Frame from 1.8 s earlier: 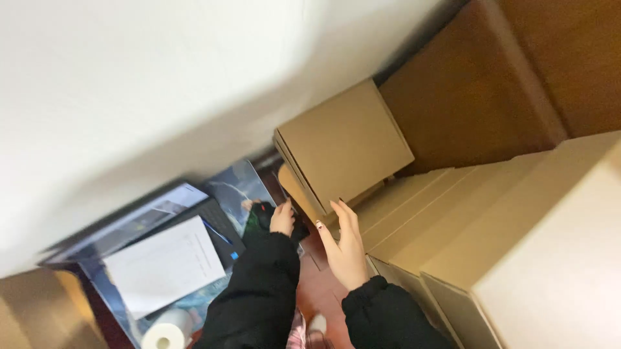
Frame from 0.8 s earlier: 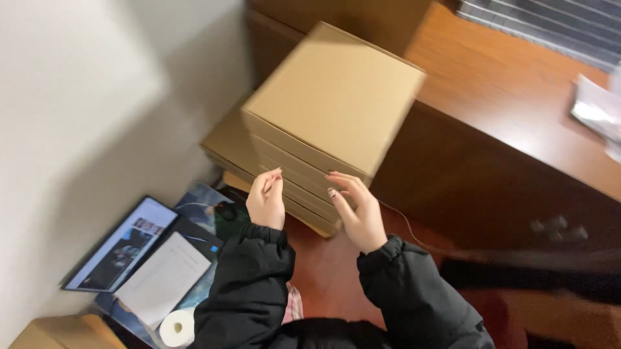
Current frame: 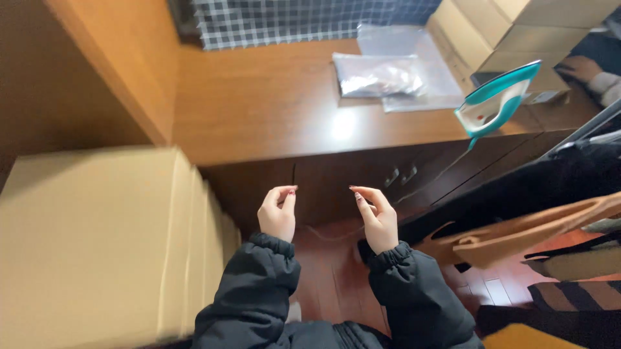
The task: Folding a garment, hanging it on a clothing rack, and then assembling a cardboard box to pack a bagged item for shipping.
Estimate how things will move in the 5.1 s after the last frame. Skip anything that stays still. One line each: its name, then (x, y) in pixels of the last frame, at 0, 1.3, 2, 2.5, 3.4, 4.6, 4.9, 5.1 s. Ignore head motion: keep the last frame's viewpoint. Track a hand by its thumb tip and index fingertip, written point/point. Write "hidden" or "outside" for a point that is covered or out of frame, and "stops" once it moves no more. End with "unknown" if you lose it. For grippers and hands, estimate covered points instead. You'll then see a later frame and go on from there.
clear plastic zip bag: (378, 76) (374, 84) (328, 70) (302, 60) (310, 59) (314, 80) stops
folded brown garment: (380, 76) (375, 72) (328, 60) (301, 51) (304, 58) stops
left hand: (293, 193)/(295, 191) (344, 86)/(336, 94) (299, 71)/(294, 77) (264, 57)/(261, 59) (268, 82)/(270, 79) (274, 143)/(271, 148) (285, 122)/(279, 121) (333, 127)/(329, 116)
right hand: (359, 197)/(353, 189) (415, 82)/(425, 85) (364, 67)/(368, 70) (338, 53)/(344, 56) (365, 84)/(367, 80) (374, 125)/(374, 131) (372, 122)/(372, 129) (371, 117)/(371, 124)

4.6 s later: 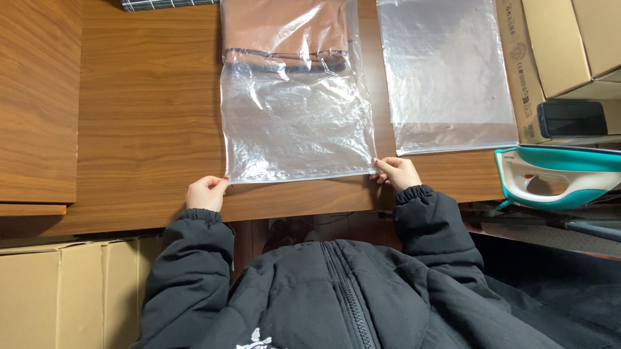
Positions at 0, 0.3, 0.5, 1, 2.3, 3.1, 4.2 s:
clear plastic zip bag: (294, 85) (294, 84) (293, 85) (296, 82) (297, 84) (308, 87) (309, 82)
left hand: (228, 180)/(226, 185) (238, 169)/(228, 169) (311, 176)/(306, 162) (339, 161)/(334, 162) (354, 158)/(355, 170) (260, 180)/(262, 195) (307, 160)/(306, 159)
right hand: (374, 163)/(373, 168) (371, 164)/(370, 173) (371, 161)/(369, 171) (371, 156)/(370, 165) (377, 156)/(380, 166) (401, 146)/(413, 164) (411, 138)/(411, 156)

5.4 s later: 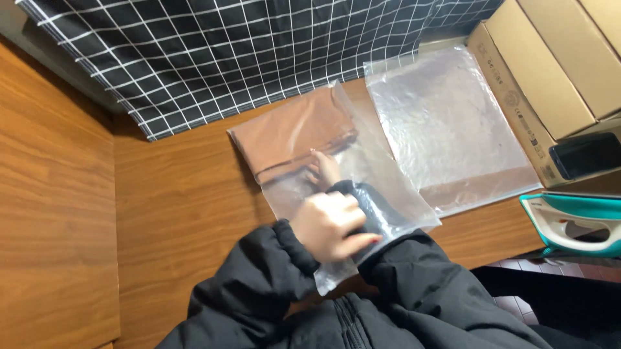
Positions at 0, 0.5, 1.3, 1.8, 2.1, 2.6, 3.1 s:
clear plastic zip bag: (325, 179) (335, 177) (337, 174) (328, 184) (302, 181) (282, 181) (274, 183)
folded brown garment: (294, 134) (300, 125) (287, 148) (317, 176) (370, 206) (424, 221) (426, 229)
left hand: (371, 225)/(353, 221) (263, 114)/(255, 113) (248, 156)/(245, 162) (227, 156)/(228, 163) (208, 152)/(208, 158) (188, 159)/(179, 157) (291, 272)/(310, 239)
right hand: (309, 147)/(324, 153) (312, 145)/(319, 154) (304, 158)/(313, 154) (342, 179)/(347, 176) (391, 202)/(393, 196) (454, 222)/(446, 212) (453, 226)/(447, 219)

